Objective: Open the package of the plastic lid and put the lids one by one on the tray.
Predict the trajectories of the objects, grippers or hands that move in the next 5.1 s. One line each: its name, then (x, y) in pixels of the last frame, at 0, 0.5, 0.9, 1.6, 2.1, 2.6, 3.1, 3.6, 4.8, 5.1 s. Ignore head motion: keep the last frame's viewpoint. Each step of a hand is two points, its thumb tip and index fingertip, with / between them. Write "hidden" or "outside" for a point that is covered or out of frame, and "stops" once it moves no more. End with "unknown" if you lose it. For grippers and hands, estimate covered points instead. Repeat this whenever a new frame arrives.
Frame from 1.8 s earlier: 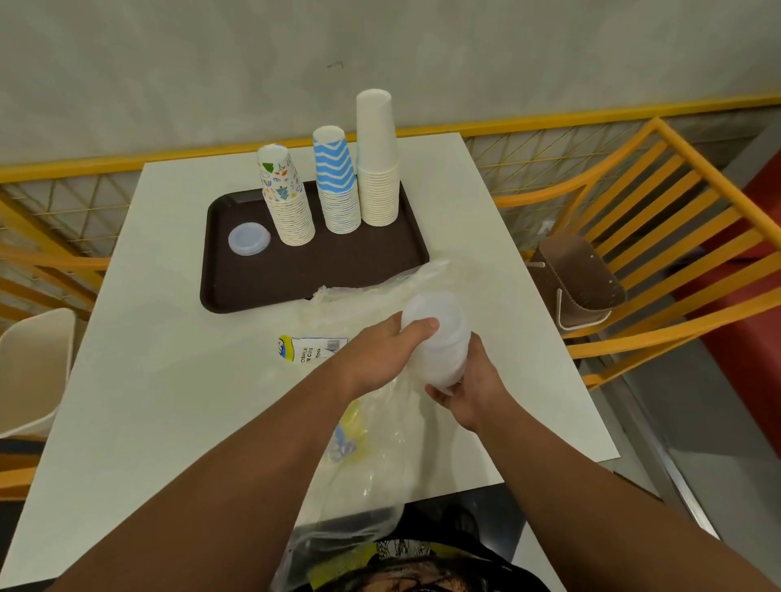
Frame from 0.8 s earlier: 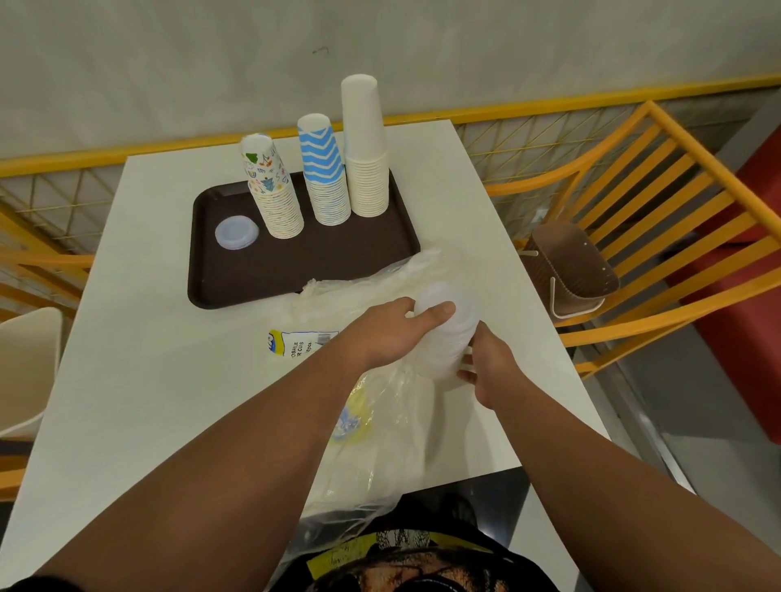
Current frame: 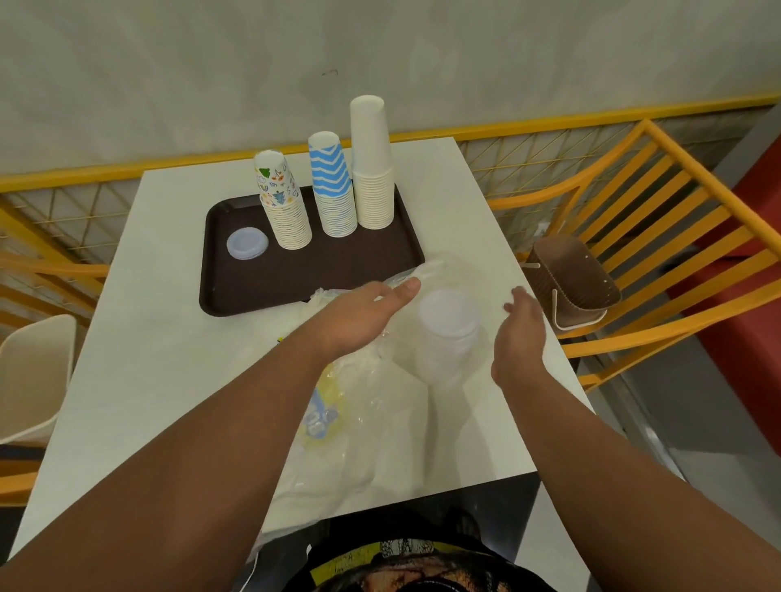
clear plastic lid wrapper with yellow and blue print: (342, 415) (299, 248) (279, 164) (380, 169) (378, 193) (395, 255) (392, 289) stops
left hand: (420, 276)/(401, 294) (383, 114)/(379, 116) (335, 222)/(318, 172) (393, 200)/(364, 181) (367, 206)/(353, 220) (370, 264)/(384, 244) (376, 321)/(377, 305) (363, 325)/(374, 312) (369, 321)/(372, 310) (369, 320)/(372, 309)
right hand: (515, 289)/(507, 288) (348, 223)/(338, 206) (341, 112)/(333, 107) (410, 167)/(406, 173) (386, 194)/(404, 206) (428, 248)/(412, 245) (426, 289)/(420, 291) (420, 273)/(427, 271) (428, 272)/(425, 271) (424, 269)/(428, 270)

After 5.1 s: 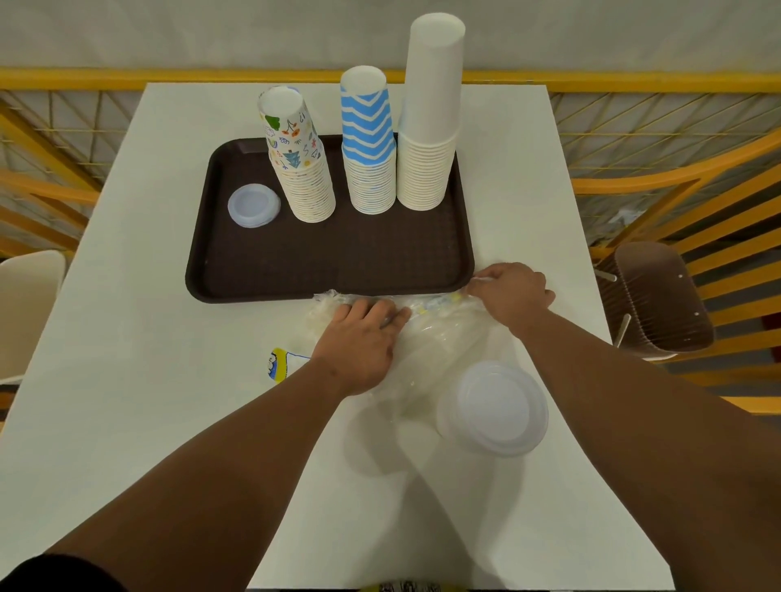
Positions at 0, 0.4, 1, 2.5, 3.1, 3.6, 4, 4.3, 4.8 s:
stack of translucent plastic lids: (493, 409) (493, 409) (493, 409) (493, 409) (493, 409) (493, 409) (493, 409) (493, 409) (469, 399)
left hand: (387, 340)/(394, 318) (398, 336)/(406, 300) (390, 337)/(397, 311) (414, 361)/(395, 305) (427, 369)/(401, 293) (415, 345)/(400, 286) (443, 353)/(445, 294) (517, 458)/(536, 352) (492, 443)/(498, 355)
right hand: (471, 278)/(475, 278) (491, 270)/(501, 255) (461, 351)/(463, 298) (452, 331)/(467, 282) (478, 326)/(499, 270) (521, 316)/(523, 278) (579, 373)/(561, 334) (489, 470)/(535, 411) (425, 431)/(488, 389)

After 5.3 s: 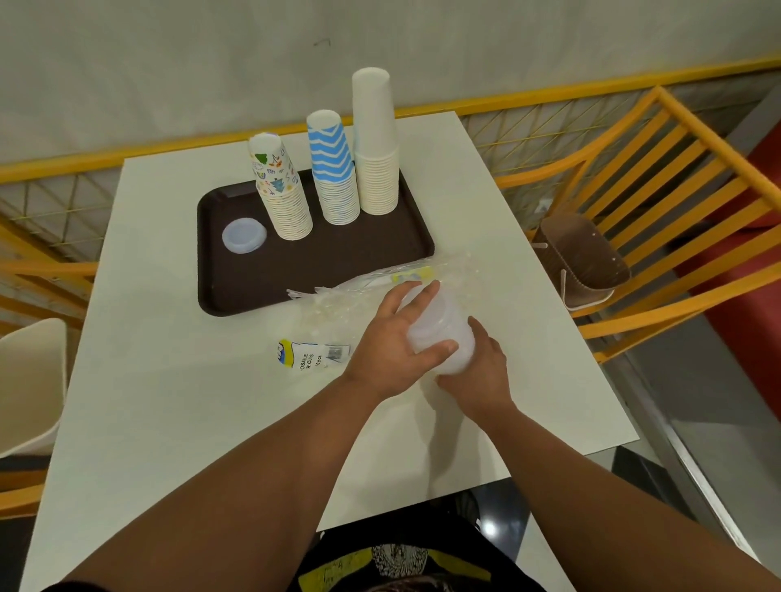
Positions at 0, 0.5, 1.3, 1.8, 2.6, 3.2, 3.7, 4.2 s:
stack of translucent plastic lids: (439, 330) (421, 221) (336, 193) (341, 192) (326, 197) stops
translucent plastic lid: hidden hidden (331, 155) (335, 153) (213, 106) (243, 226) (247, 233) (250, 235)
left hand: (452, 343)/(436, 281) (437, 205)/(411, 159) (339, 171)/(332, 133) (349, 175)/(335, 116) (242, 127)/(199, 75) (251, 237)/(232, 203) (257, 249)/(237, 211) (261, 252)/(250, 211)
right hand: (426, 369)/(462, 324) (382, 278)/(420, 227) (309, 228)/(341, 182) (316, 229)/(346, 184) (301, 229)/(332, 177) (294, 222)/(329, 173) (296, 222)/(330, 174) (296, 228)/(326, 179)

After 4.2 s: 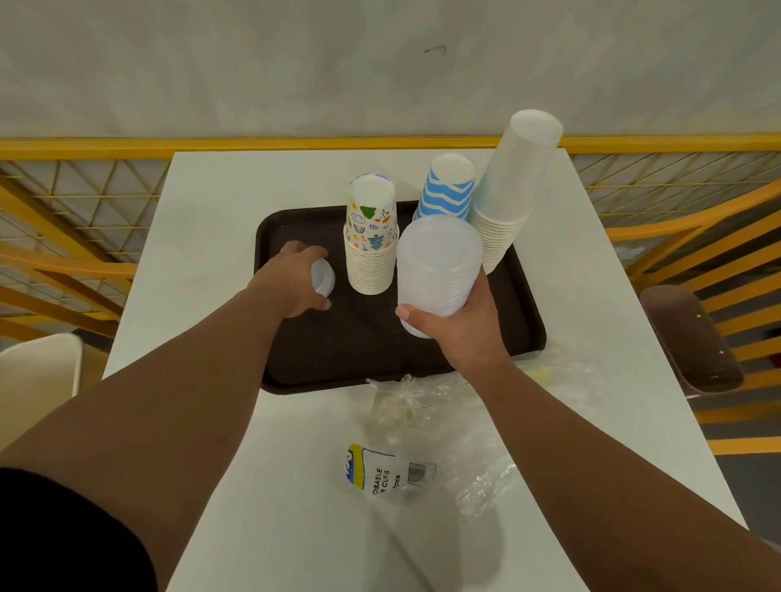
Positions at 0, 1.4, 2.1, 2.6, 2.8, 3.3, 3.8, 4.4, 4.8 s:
stack of translucent plastic lids: (437, 272) (450, 290) (431, 280) (431, 277) (434, 274) (434, 275) (435, 288) (427, 297) (414, 280)
translucent plastic lid: hidden (461, 258) (416, 171) (315, 263) (315, 267) (313, 271) (311, 273) (307, 276) (304, 278)
translucent plastic lid: hidden hidden hidden hidden hidden hidden (463, 268) (455, 273) (371, 191)
left hand: (329, 307)/(322, 250) (461, 306)/(458, 226) (436, 227)/(405, 121) (327, 293)/(308, 231) (325, 297)/(308, 236) (322, 302)/(299, 228) (467, 299)/(459, 200) (449, 290)/(449, 191) (399, 224)/(381, 125)
right hand: (396, 308)/(446, 251) (396, 314)/(445, 249) (389, 317)/(442, 248) (392, 308)/(442, 246) (395, 305)/(445, 243) (394, 306)/(445, 245) (386, 318)/(437, 252) (378, 321)/(430, 255) (373, 315)/(423, 247)

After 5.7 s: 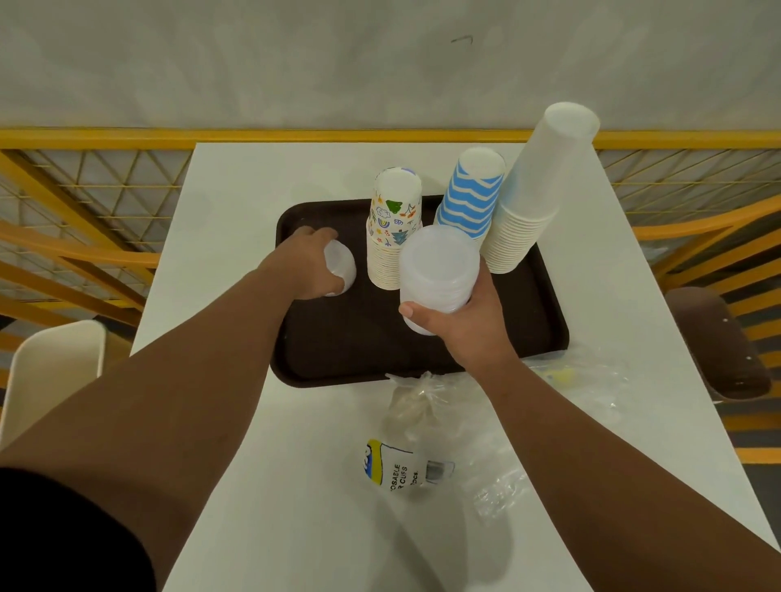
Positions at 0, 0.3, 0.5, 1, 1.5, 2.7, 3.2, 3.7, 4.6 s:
translucent plastic lid: hidden hidden hidden (459, 249) (366, 156) (334, 256) (315, 248) (315, 248) hidden
translucent plastic lid: hidden hidden hidden hidden hidden hidden (447, 263) (450, 254) (330, 247)
left hand: (342, 287)/(330, 230) (338, 224)/(315, 179) (401, 188)/(395, 175) (469, 288)/(465, 194) (396, 196)/(358, 105) (344, 292)/(328, 211) (464, 307)/(459, 219) (467, 289)/(465, 201) (340, 272)/(330, 214)

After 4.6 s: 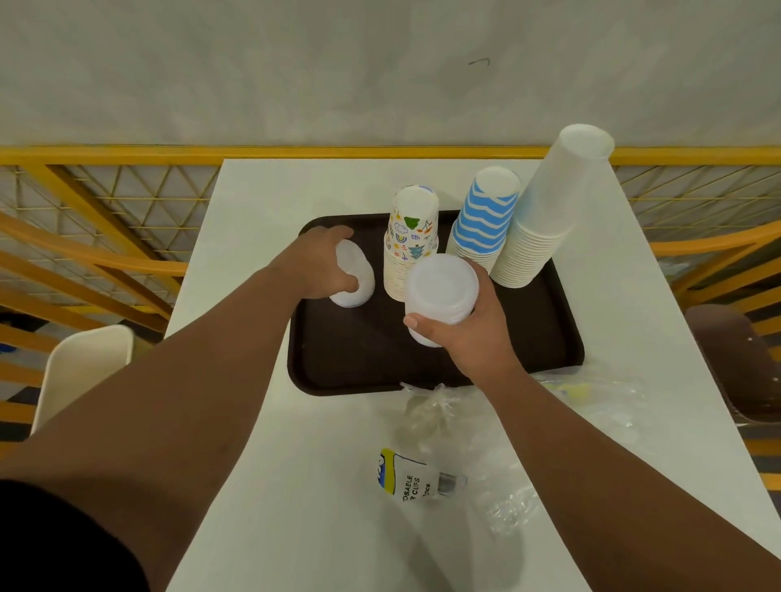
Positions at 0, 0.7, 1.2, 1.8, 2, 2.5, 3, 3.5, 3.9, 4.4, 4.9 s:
stack of translucent plastic lids: (441, 297) (444, 296) (449, 299) (448, 301) (442, 303) (429, 298) (428, 303) (435, 299) (449, 300) (445, 301) (422, 300)
translucent plastic lid: hidden hidden (460, 290) (453, 280) (443, 260) (340, 248) (351, 263) (342, 264) stops
translucent plastic lid: hidden hidden hidden hidden hidden hidden hidden hidden (446, 286) (433, 276) (344, 223)
left hand: (357, 285)/(349, 228) (362, 297)/(351, 219) (469, 318)/(450, 254) (460, 304)/(440, 233) (458, 286)/(429, 207) (355, 277)/(340, 215) (353, 290)/(359, 232) (366, 245)/(350, 203) (464, 321)/(442, 264) (456, 311)/(433, 255) (363, 252)/(344, 193)
right hand: (405, 318)/(450, 261) (407, 319)/(453, 260) (397, 322)/(438, 258) (399, 325)/(443, 264) (393, 320)/(439, 257) (394, 320)/(439, 259) (395, 324)/(439, 263) (400, 321)/(443, 260) (395, 327)/(437, 260) (395, 324)/(438, 256) (389, 323)/(430, 262)

